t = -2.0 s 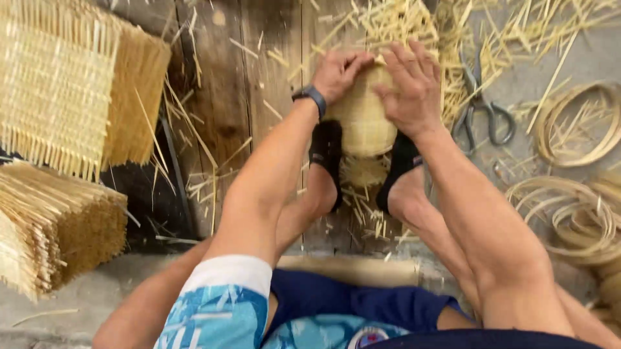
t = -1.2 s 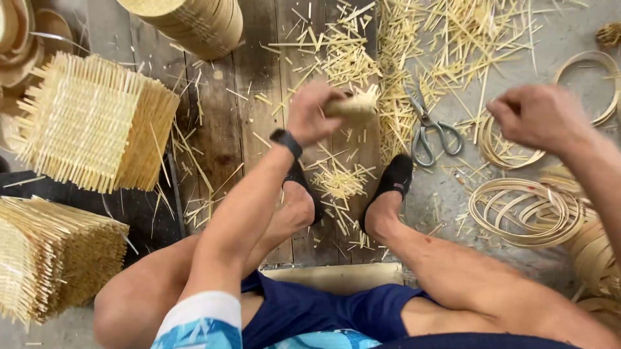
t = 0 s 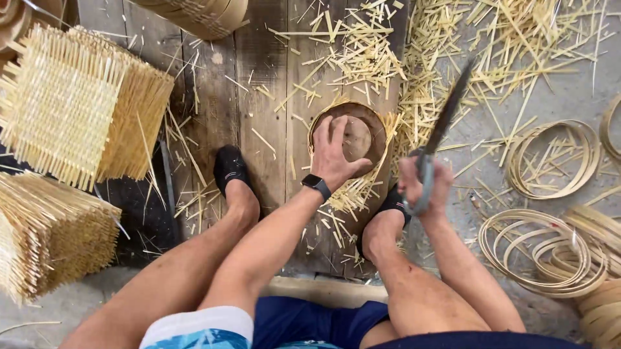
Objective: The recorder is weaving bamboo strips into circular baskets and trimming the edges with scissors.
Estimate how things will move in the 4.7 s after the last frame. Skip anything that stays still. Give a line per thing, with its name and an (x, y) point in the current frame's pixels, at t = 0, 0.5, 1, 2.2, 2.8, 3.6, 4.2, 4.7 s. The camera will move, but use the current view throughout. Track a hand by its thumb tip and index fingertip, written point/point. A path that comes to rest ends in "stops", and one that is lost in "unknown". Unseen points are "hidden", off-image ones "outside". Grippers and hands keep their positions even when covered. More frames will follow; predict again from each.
round woven bamboo basket: (349, 139) (352, 138) (360, 140) (363, 148) (355, 147) (353, 141) stops
round wooden mold: (350, 140) (353, 139) (361, 141) (365, 149) (356, 149) (355, 144) stops
large metal scissors: (428, 153) (418, 173) (422, 150) (420, 147) (413, 153) (406, 144) (416, 143) (412, 142)
left hand: (368, 167)/(345, 116) (377, 156)/(333, 117) (377, 159)/(345, 118) (369, 177)/(377, 125) (366, 171)/(365, 123) (370, 168)/(354, 119) stops
right hand: (397, 162)/(402, 167) (406, 187)/(431, 186) (424, 165)/(444, 160) (424, 160)/(444, 154) (408, 164)/(435, 157) (414, 157)/(431, 158) (430, 155)/(444, 156) (419, 155)/(437, 153)

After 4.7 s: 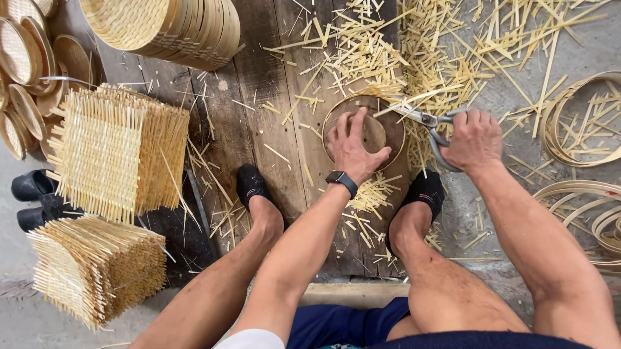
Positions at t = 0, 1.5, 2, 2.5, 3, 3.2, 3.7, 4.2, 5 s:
round woven bamboo basket: (363, 132) (370, 137) (374, 139) (374, 143) (381, 142) (377, 136) (388, 132) (347, 133) (109, 1)
round wooden mold: (364, 134) (369, 137) (372, 142) (372, 143) (378, 141) (375, 135) (400, 146) (460, 153) (435, 158)
large metal scissors: (428, 120) (486, 104) stops
left hand: (387, 154)/(364, 109) (366, 101)/(361, 91) (388, 102)/(382, 101) (338, 136)/(335, 135) (355, 163)/(359, 160) (352, 160)/(356, 158) (373, 145)/(374, 127) (318, 113)/(311, 111) (124, 44)/(129, 21)
right hand: (441, 131)/(462, 125) (475, 145)/(512, 126) (407, 135)/(410, 137) (409, 151)/(410, 149) (408, 159)/(405, 166) (408, 154)/(405, 160) (387, 164)/(416, 131) (494, 167)/(470, 143) (465, 168)/(446, 147)

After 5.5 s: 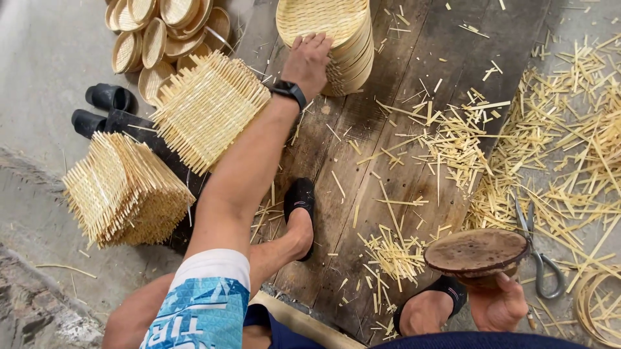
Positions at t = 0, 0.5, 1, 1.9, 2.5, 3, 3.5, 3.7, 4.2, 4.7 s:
round wooden mold: (476, 254) (418, 207) (423, 207) hidden hidden hidden hidden hidden hidden hidden
woven bamboo mat: (209, 110) (209, 110) (211, 108) (432, 204) (419, 193) (429, 205) stops
thin bamboo hoop: hidden hidden hidden hidden outside (577, 218) (479, 297) (479, 296) (471, 195) (447, 200)
left hand: (321, 53)/(328, 36) (388, 190)/(388, 172) (238, 118)/(224, 105) (392, 189)/(378, 165) (388, 182)/(379, 168) (507, 182)/(521, 184) (480, 182)/(452, 229) (446, 171)/(438, 223) (404, 154)/(413, 169) (407, 150)/(411, 162)
right hand: (502, 273)/(491, 245) (447, 232)/(441, 221) (448, 241)/(437, 246) (459, 224)/(467, 214) (588, 297)/(601, 298) (519, 260)/(521, 255) (459, 246)/(460, 229) (467, 237)/(451, 223) (552, 224)/(519, 223) (531, 206)/(505, 217)

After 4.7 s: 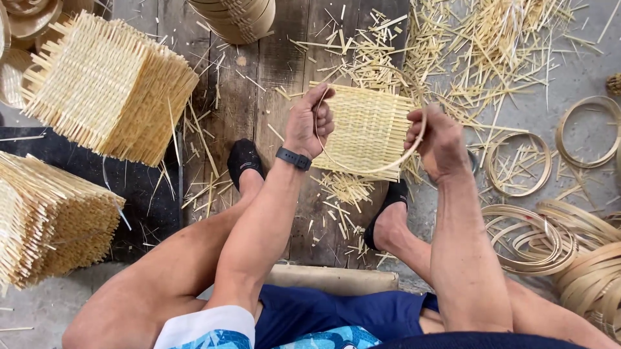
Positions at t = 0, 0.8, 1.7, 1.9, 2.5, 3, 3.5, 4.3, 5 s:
large metal scissors: (448, 140) (448, 140) (448, 140) (448, 140) (448, 140) (448, 140) (448, 140) (443, 169) (412, 174)
woven bamboo mat: (364, 131) (364, 131) (364, 131) (362, 138) (382, 115) (369, 125) (409, 105) (394, 120) (378, 127)
thin bamboo hoop: (371, 120) (354, 136) (354, 142) (357, 146) (369, 133) (362, 142) (386, 108) (369, 134) (360, 141)
left hand: (321, 83)/(329, 95) (318, 130)/(315, 126) (318, 136)/(314, 132) (320, 134)/(316, 126) (363, 100)/(366, 101) (361, 101)/(362, 104) (381, 117)/(384, 92) (379, 159)/(369, 114) (373, 167)/(370, 125)
right hand: (436, 101)/(420, 119) (390, 140)/(395, 138) (392, 144)/(398, 144) (384, 149)/(399, 135) (332, 170)/(339, 135) (375, 102)/(372, 102) (505, 137)/(505, 134) (425, 185)/(431, 181) (402, 181)/(418, 182)

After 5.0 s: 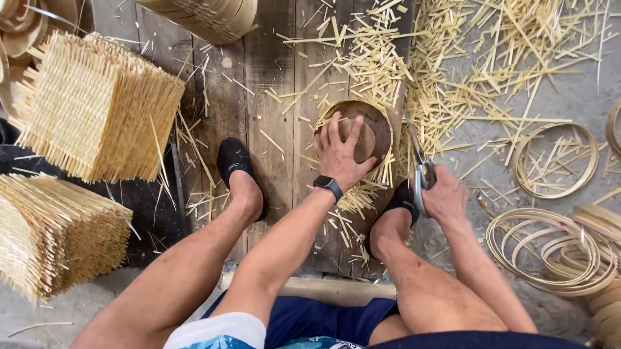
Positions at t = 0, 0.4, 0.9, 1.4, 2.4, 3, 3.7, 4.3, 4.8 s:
round wooden mold: (356, 137) (358, 142) (359, 140) (359, 142) (362, 148) (360, 142) (359, 146) stops
large metal scissors: (423, 169) (415, 147) (419, 141) (417, 142) (413, 142) (418, 143) (412, 145) (419, 143) (420, 144)
woven bamboo mat: (355, 135) (358, 141) (358, 138) (359, 141) (360, 147) (359, 141) (357, 145) (359, 144) (360, 149)
thin bamboo hoop: (355, 137) (358, 142) (358, 139) (359, 142) (361, 148) (359, 142) (357, 146) (359, 145) (360, 150)
left hand: (372, 165)/(364, 119) (376, 165)/(366, 121) (369, 170)/(371, 125) (376, 160)/(350, 121) (362, 175)/(375, 132) (379, 164)/(352, 117) (363, 175)/(375, 129) (378, 166)/(364, 118) (369, 177)/(378, 129)
right hand: (407, 180)/(428, 179) (432, 164)/(442, 160) (435, 155)/(446, 151) (418, 154)/(443, 150) (425, 155)/(442, 151) (432, 160)/(444, 158) (428, 157)/(443, 160) (431, 156)/(446, 154) (424, 158)/(447, 153)

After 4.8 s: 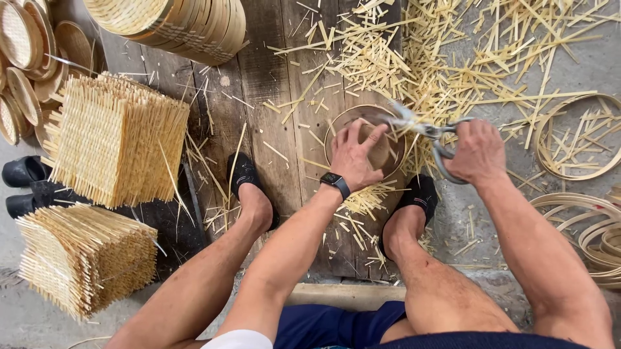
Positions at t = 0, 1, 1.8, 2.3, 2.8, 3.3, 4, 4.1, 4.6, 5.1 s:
round wooden mold: (367, 143) (371, 148) (374, 146) (369, 142) (392, 149) (451, 154) (431, 158) (430, 157) (383, 145) (369, 129)
large metal scissors: (429, 130) (477, 109) stops
woven bamboo mat: (366, 142) (372, 147) (376, 147) (370, 141) (384, 131) (344, 138) outside outside (125, 3) (125, 3)
thin bamboo hoop: (366, 143) (372, 147) (376, 147) (370, 141) (384, 131) (344, 138) outside outside (125, 3) (125, 3)
left hand: (379, 170)/(381, 120) (390, 110)/(384, 106) (338, 139)/(334, 139) (344, 155)/(345, 154) (360, 140)/(364, 121) (383, 168)/(367, 138) (134, 20)/(141, 13) (140, 24)/(148, 21) (342, 131)/(339, 115) (159, 134)/(108, 128)
right hand: (437, 144)/(464, 135) (405, 142)/(409, 144) (409, 161)/(412, 153) (403, 162)/(403, 164) (390, 162)/(400, 139) (483, 165)/(464, 145) (462, 164)/(445, 140) (460, 165)/(441, 140) (416, 145)/(391, 123) (409, 157)/(405, 158)

